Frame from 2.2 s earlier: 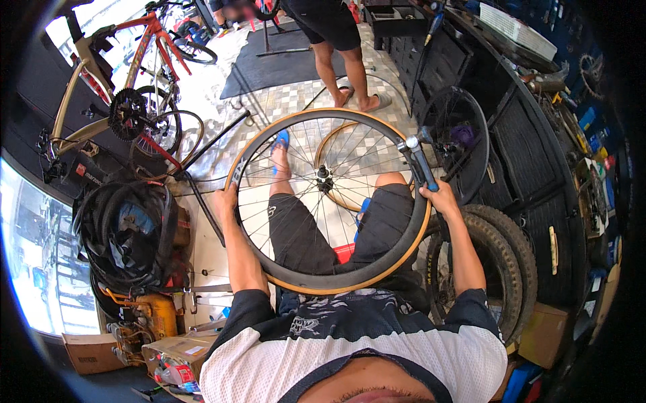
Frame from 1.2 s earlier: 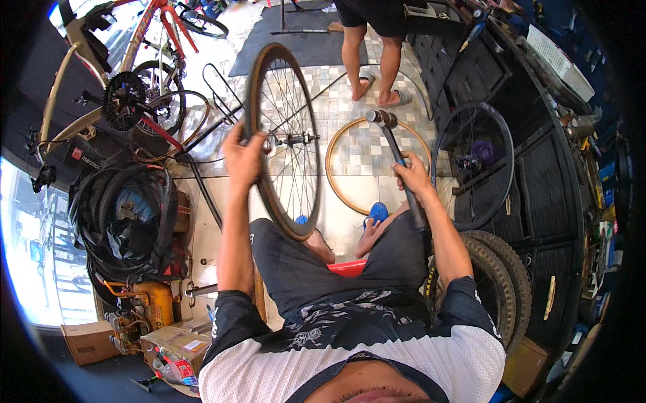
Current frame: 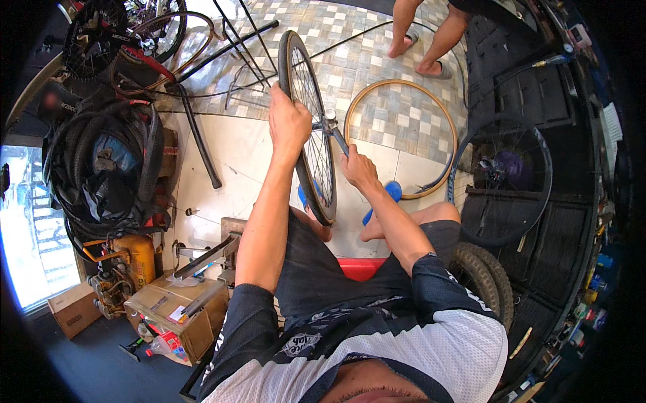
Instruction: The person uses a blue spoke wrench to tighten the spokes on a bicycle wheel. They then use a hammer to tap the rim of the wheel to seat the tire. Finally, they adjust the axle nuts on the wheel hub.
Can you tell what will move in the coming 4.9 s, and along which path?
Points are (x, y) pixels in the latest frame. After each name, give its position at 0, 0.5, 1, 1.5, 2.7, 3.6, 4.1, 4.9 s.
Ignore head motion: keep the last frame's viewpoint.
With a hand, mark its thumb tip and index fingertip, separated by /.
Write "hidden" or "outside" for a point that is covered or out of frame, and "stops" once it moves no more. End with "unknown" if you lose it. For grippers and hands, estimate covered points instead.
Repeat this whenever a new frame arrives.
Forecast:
black bicycle wheel with tan-wall tire: (308, 126) (309, 126) (309, 125) (310, 125) (307, 118) (302, 127) (308, 121) (325, 104)
hammer with black handle: (350, 159) (402, 58) (360, 125) (356, 166) (369, 67) (353, 147) (373, 171) (398, 191)
left hand: (294, 101)/(278, 84) (296, 99)/(280, 84) (292, 98)/(277, 85) (293, 100)/(278, 84) (296, 104)/(279, 87) (295, 135)/(278, 112) (298, 123)/(284, 104) (292, 85)/(296, 58)
right hand: (342, 154)/(351, 152) (377, 54)/(390, 55) (349, 124)/(358, 119) (350, 147)/(358, 137) (355, 56)/(366, 60) (344, 142)/(353, 143) (366, 165)/(372, 168) (391, 189)/(397, 191)

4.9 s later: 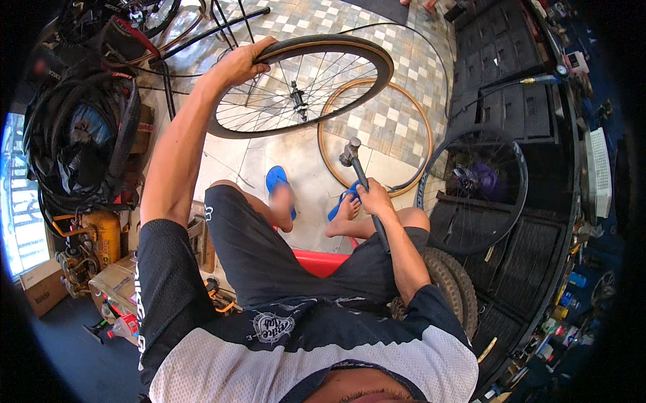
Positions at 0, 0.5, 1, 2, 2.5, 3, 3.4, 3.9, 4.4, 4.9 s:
black bicycle wheel with tan-wall tire: (299, 93) (300, 105) (296, 111) (298, 108) (299, 104) (295, 104) (291, 109) (291, 107) (295, 101) (293, 102)
hammer with black handle: (365, 188) (362, 176) (338, 153) (404, 68) (357, 114) (336, 165) (382, 71) (340, 139) (345, 161) (338, 148)
left hand: (268, 70)/(277, 44) (284, 90)/(263, 79) (263, 76)/(252, 64) (277, 61)/(260, 53) (277, 65)/(260, 54) (268, 62)/(249, 52) (253, 79)/(234, 71) (248, 82)/(230, 75) (263, 105)/(250, 74) (263, 73)/(252, 64)
right hand: (359, 185)/(365, 188) (355, 170)/(361, 172) (333, 146)/(339, 151) (392, 46)/(401, 52) (349, 108)/(359, 110) (332, 155)/(340, 151) (369, 42)/(379, 48) (334, 137)/(344, 135) (337, 154)/(345, 157) (330, 141)/(339, 145)

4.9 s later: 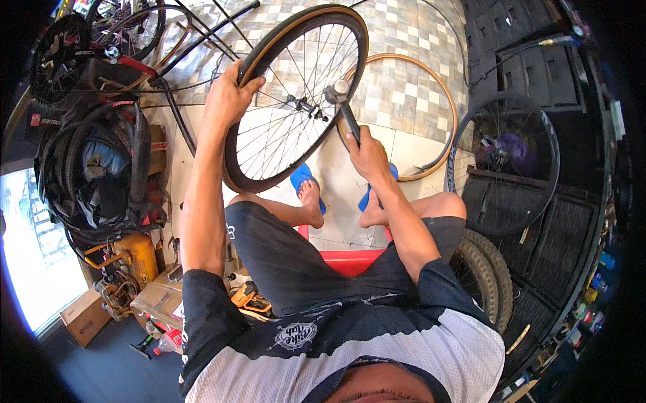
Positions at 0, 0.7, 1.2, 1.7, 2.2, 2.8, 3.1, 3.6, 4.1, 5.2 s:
black bicycle wheel with tan-wall tire: (301, 103) (300, 103) (299, 100) (302, 103) (299, 102) (298, 98) (277, 111) (294, 103) (304, 95) (295, 114)
hammer with black handle: (358, 141) (361, 97) (355, 144) (408, 57) (392, 50) (368, 152) (374, 149) (379, 166) (394, 186) (380, 161)
left hand: (261, 78)/(248, 70) (260, 74)/(243, 69) (250, 82)/(238, 80) (254, 87)/(239, 83) (243, 98)/(232, 96) (242, 100)/(232, 96) (270, 67)/(254, 54) (257, 102)/(236, 98) (275, 83)/(266, 62) (257, 111)/(232, 99)
right hand: (349, 135)/(359, 137) (349, 90)/(360, 89) (346, 137)/(355, 133) (386, 45)/(397, 43) (373, 27)/(381, 35) (361, 146)/(369, 144) (363, 142)/(369, 145) (368, 157)/(372, 160) (383, 179)/(386, 180) (372, 154)/(377, 156)

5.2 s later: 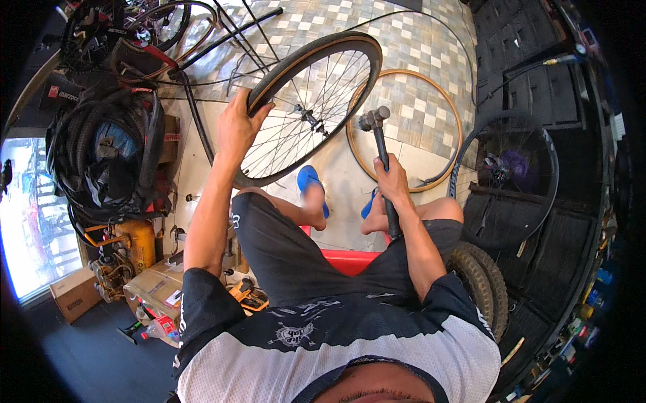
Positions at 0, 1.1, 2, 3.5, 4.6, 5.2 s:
hammer with black handle: (385, 166) (380, 192) (381, 192) (358, 150) (362, 196) (370, 111)
left hand: (274, 107)/(251, 94) (281, 97)/(268, 79) (273, 90)/(257, 77) (276, 86)/(254, 84) (253, 90)/(237, 90) (265, 85)/(245, 87)
right hand: (377, 159)/(382, 162) (369, 190)/(376, 192) (372, 189)/(378, 191) (350, 141)/(357, 145) (354, 196)/(361, 195) (358, 110)/(371, 104)

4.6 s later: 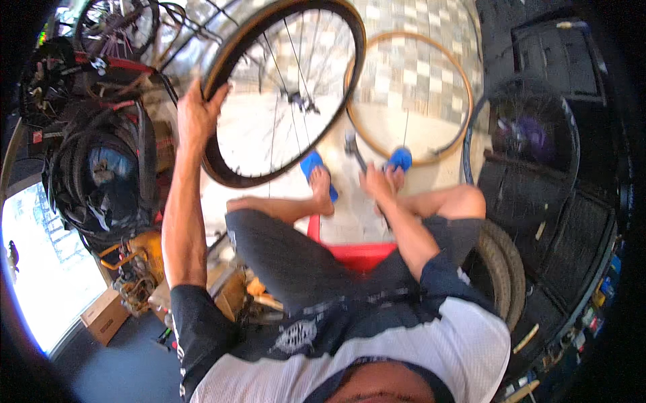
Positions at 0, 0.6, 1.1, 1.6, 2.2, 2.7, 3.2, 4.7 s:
black bicycle wheel with tan-wall tire: (291, 97) (295, 95) (294, 98) (292, 100) (297, 102) (290, 98) (288, 95) (308, 101)
hammer with black handle: (369, 177) (366, 92) (375, 84) (367, 153) (356, 141) (403, 48) (365, 119) (372, 140)
left hand: (226, 87)/(210, 90) (238, 79)/(217, 85) (231, 92)/(215, 97) (225, 100)/(208, 101) (222, 100)/(207, 99) (226, 103)/(208, 106) (226, 110)/(211, 108) (288, 41)/(269, 32)
right hand: (361, 179)/(368, 175) (352, 92)/(367, 83) (360, 76)/(372, 75) (357, 137)/(366, 134) (346, 137)/(355, 137) outside (359, 122)/(369, 115) (363, 135)/(372, 137)

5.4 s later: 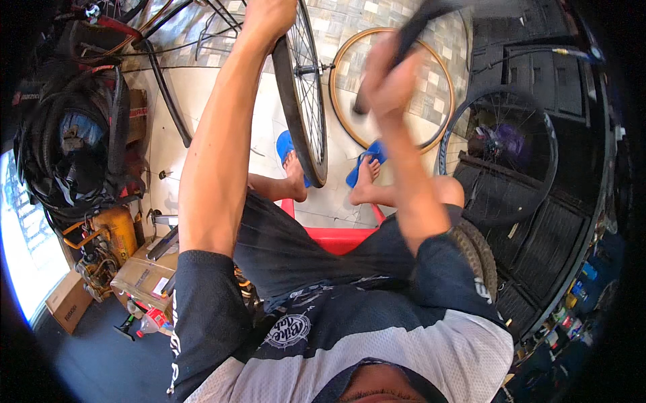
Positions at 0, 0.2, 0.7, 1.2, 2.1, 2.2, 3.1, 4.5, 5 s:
black bicycle wheel with tan-wall tire: (302, 73) (288, 68) (293, 68) (303, 64) (292, 68) (295, 66) (294, 83) (294, 98) (285, 102)
hammer with black handle: (404, 42) (350, 168) (386, 19) (384, 51) (421, 19) (353, 79) (348, 114) (402, 57) (353, 170)
left hand: outside outside outside outside (267, 0)/(255, 3) outside/(251, 0) (287, 41)/(263, 26) (285, 133)/(262, 101) (280, 152)/(257, 124)
right hand: (363, 50)/(376, 50) (348, 164)/(360, 158) (350, 36)/(368, 32) (358, 36)/(373, 42) (371, 7)/(387, 10) (345, 81)/(358, 76) (337, 106)/(348, 104) (387, 20)/(395, 27) (348, 170)/(358, 162)

